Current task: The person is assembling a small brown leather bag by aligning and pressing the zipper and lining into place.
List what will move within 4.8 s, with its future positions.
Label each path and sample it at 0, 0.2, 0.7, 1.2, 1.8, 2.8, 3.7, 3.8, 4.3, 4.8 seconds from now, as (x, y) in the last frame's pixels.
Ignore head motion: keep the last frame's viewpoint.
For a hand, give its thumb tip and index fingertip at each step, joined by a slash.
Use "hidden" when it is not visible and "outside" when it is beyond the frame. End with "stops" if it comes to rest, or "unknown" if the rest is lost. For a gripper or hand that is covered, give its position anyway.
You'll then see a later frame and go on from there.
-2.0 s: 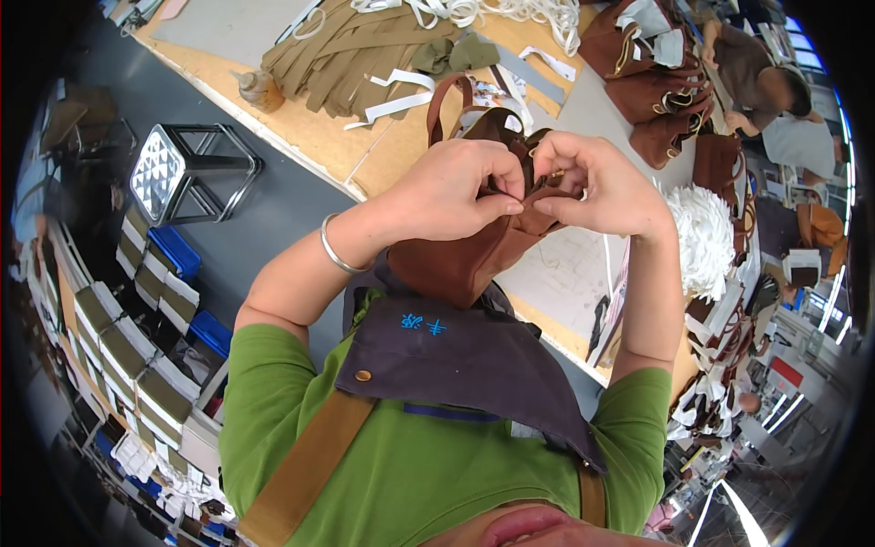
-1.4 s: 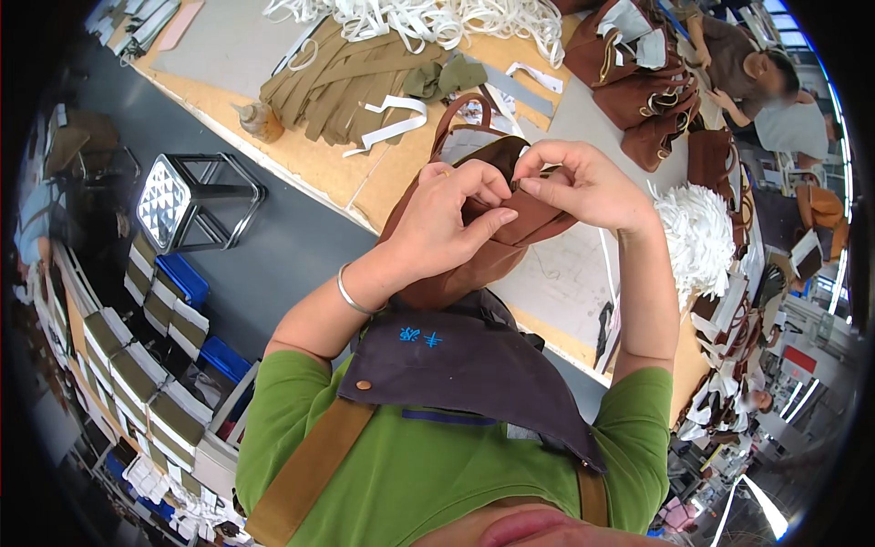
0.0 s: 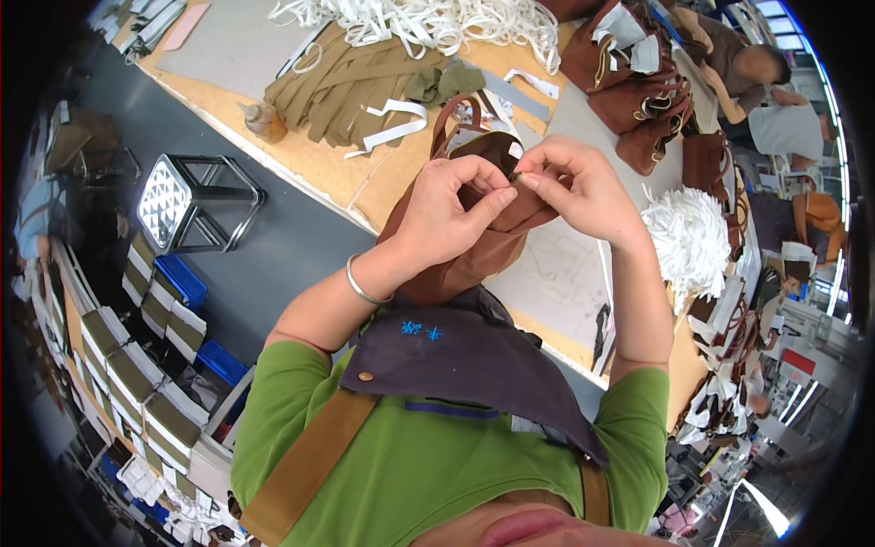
small brown leather bag: (468, 232) (468, 230) (465, 228) (463, 231) (459, 236) (456, 238) (452, 236) (452, 235) (447, 226) (483, 217)
left hand: (510, 195)/(502, 195) (511, 192)/(502, 191) (510, 198)/(497, 197) (505, 203)/(497, 201) (500, 214)/(499, 182) (509, 222)/(493, 222) (515, 209)/(499, 212) (514, 211)/(499, 213) (427, 182)/(449, 158) (433, 133)/(455, 135)
right hand: (525, 179)/(524, 173) (528, 183)/(523, 177) (522, 194)/(523, 188) (517, 197)/(520, 191) (522, 199)/(523, 196) (518, 194)/(522, 190) (515, 190)/(520, 188) (516, 190)/(523, 186) (517, 204)/(520, 198) (570, 213)/(574, 194)

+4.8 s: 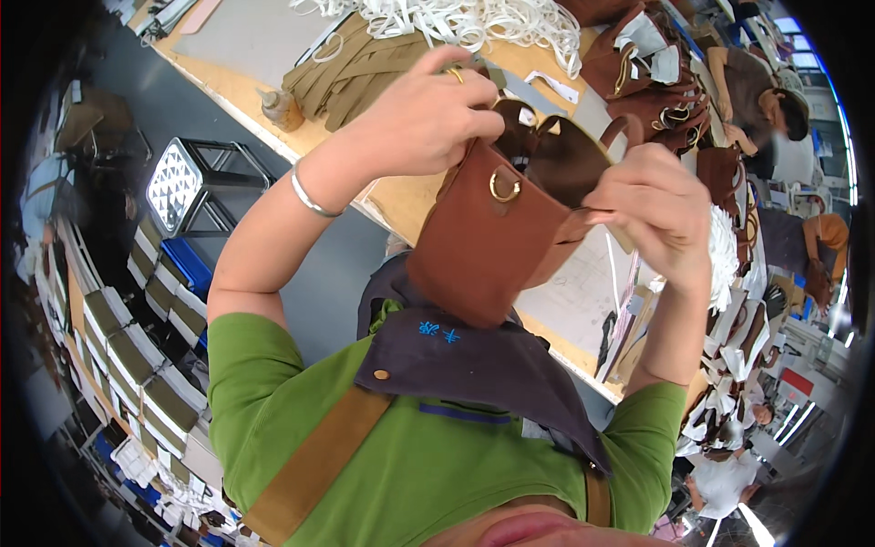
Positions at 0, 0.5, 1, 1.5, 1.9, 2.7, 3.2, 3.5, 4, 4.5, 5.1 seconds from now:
small brown leather bag: (503, 219) (499, 189) (467, 190) (501, 177) (516, 162) (528, 229) (524, 229) (525, 230) (527, 228) stops
left hand: (455, 131)/(477, 135) (488, 245)/(500, 230) (444, 247)/(457, 242) (496, 272)/(528, 249) (503, 243)/(523, 228) (516, 208)/(519, 195) (514, 206)/(510, 196) (518, 211)/(512, 195) (514, 211)/(511, 198) (523, 206)/(520, 194) (534, 195)/(524, 184)
right hand: (590, 221)/(596, 202) (566, 238)/(568, 228) (496, 255)/(494, 236) (510, 226)/(508, 214) (533, 214)/(526, 204) (540, 216)/(541, 206) (541, 222)/(530, 212) (544, 223)/(531, 216) (543, 226)/(533, 222) (532, 228)/(535, 228) (544, 208)/(536, 206)

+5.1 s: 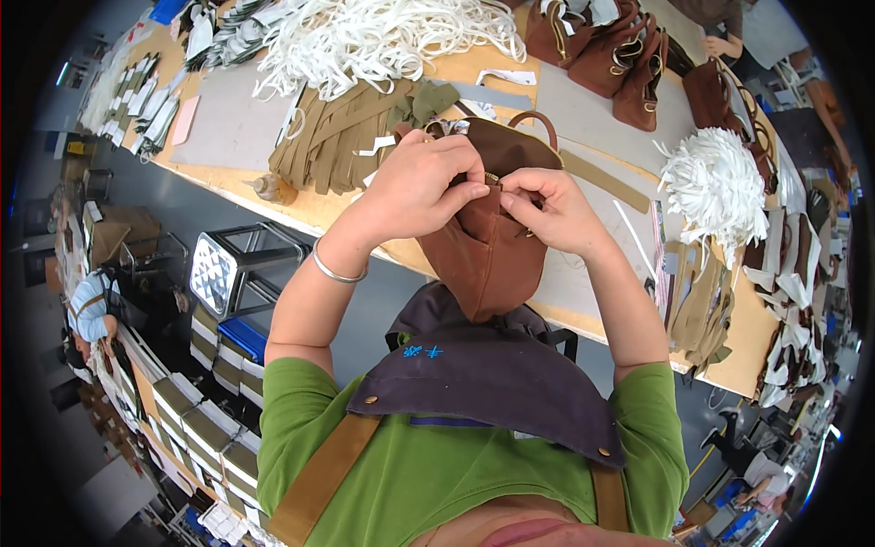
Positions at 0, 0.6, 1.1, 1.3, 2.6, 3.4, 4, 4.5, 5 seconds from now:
small brown leather bag: (485, 222) (483, 219) (481, 220) (483, 221) (488, 223) (466, 224) (453, 239) (451, 235) (445, 233)
left hand: (480, 193)/(467, 186) (481, 193)/(465, 188) (480, 190)/(479, 183) (473, 193)/(474, 187) (478, 199)/(475, 192) (430, 174)/(433, 175) (443, 226)/(442, 218) (437, 225)/(430, 220) (433, 221)/(430, 216)
right hand: (502, 201)/(496, 201) (499, 205)/(497, 202) (497, 208)/(495, 206) (491, 216)/(494, 210) (482, 213)/(490, 213) (507, 246)/(520, 217) (499, 215)/(494, 213) (488, 208)/(486, 205) (489, 225)/(488, 214)

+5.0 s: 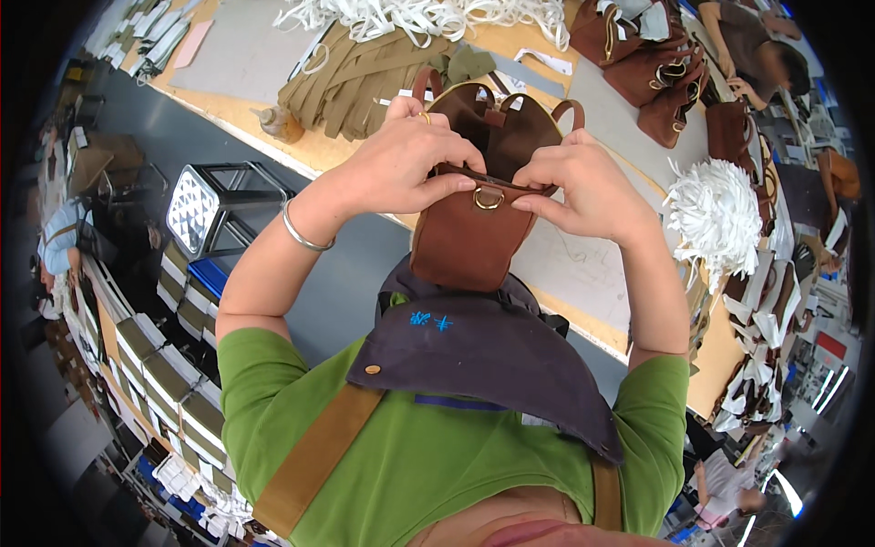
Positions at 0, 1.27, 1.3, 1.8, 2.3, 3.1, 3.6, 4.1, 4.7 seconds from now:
small brown leather bag: (479, 200) (478, 194) (478, 195) (480, 194) (476, 194) (473, 197) (477, 192) (501, 159) (592, 185)
left hand: (470, 184)/(467, 179) (474, 178)/(472, 172) (473, 177)/(470, 171) (467, 175)/(462, 169) (462, 182)/(464, 174) (454, 185)/(458, 173) (460, 205)/(454, 200) (406, 207)/(393, 164) (445, 212)/(452, 182)
right hand: (526, 201)/(525, 189) (521, 183)/(514, 177) (522, 184)/(514, 178) (522, 198)/(520, 185) (515, 186)/(511, 182) (497, 194)/(501, 189) (517, 221)/(516, 205) (549, 201)/(575, 175) (640, 208)/(642, 196)

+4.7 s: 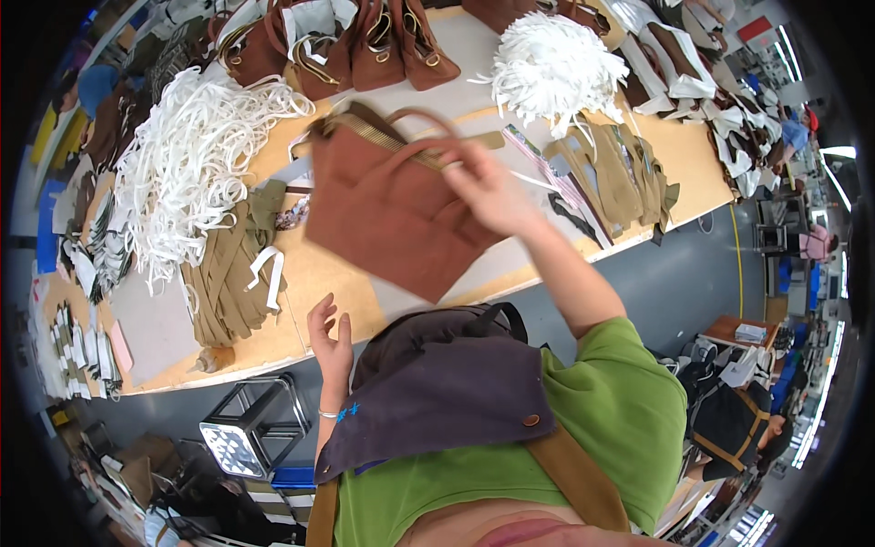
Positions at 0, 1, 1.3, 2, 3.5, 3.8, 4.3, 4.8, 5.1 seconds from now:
small brown leather bag: (394, 205) (526, 112) stops
small brown leather bag: (424, 55) (423, 59) (447, 31) (326, 259) (326, 261) (355, 303) stops
left hand: (348, 317)/(331, 295) (368, 308)/(347, 292) (366, 303)/(345, 287) (251, 308)/(248, 294) (357, 322)/(351, 323) (322, 310)/(309, 311) (325, 302)/(310, 304) stops
right hand: (446, 172)/(442, 159) (396, 13)/(419, 5) outside (400, 200)/(405, 175) (337, 290)/(334, 282) (302, 265)/(305, 252) (331, 268)/(331, 264) (331, 266)/(328, 268) (330, 272)/(329, 275)

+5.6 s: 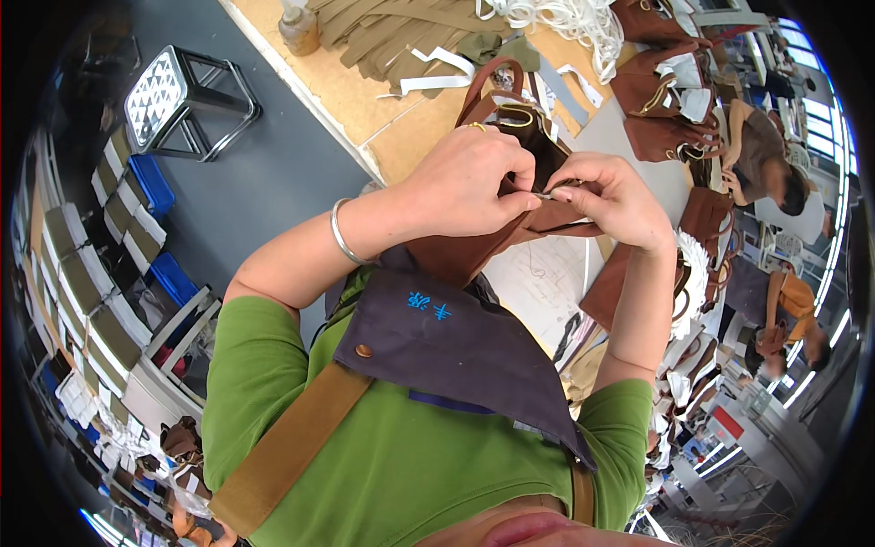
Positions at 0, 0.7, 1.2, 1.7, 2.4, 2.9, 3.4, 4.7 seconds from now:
small brown leather bag: (487, 208) (488, 208) (487, 208) (486, 209) (487, 207) (486, 204) (494, 191) (490, 190)
left hand: (525, 200)/(512, 190) (526, 199)/(509, 191) (527, 202)/(508, 192) (528, 200)/(509, 193) (525, 206)/(516, 188) (521, 205)/(521, 193) (528, 196)/(528, 173) (524, 179)/(515, 174)
right hand: (557, 195)/(548, 192) (562, 197)/(547, 194) (562, 197)/(545, 193) (562, 196)/(548, 191) (548, 206)/(546, 199) (544, 203)/(540, 199) (556, 172)/(547, 166) (552, 173)/(547, 169)

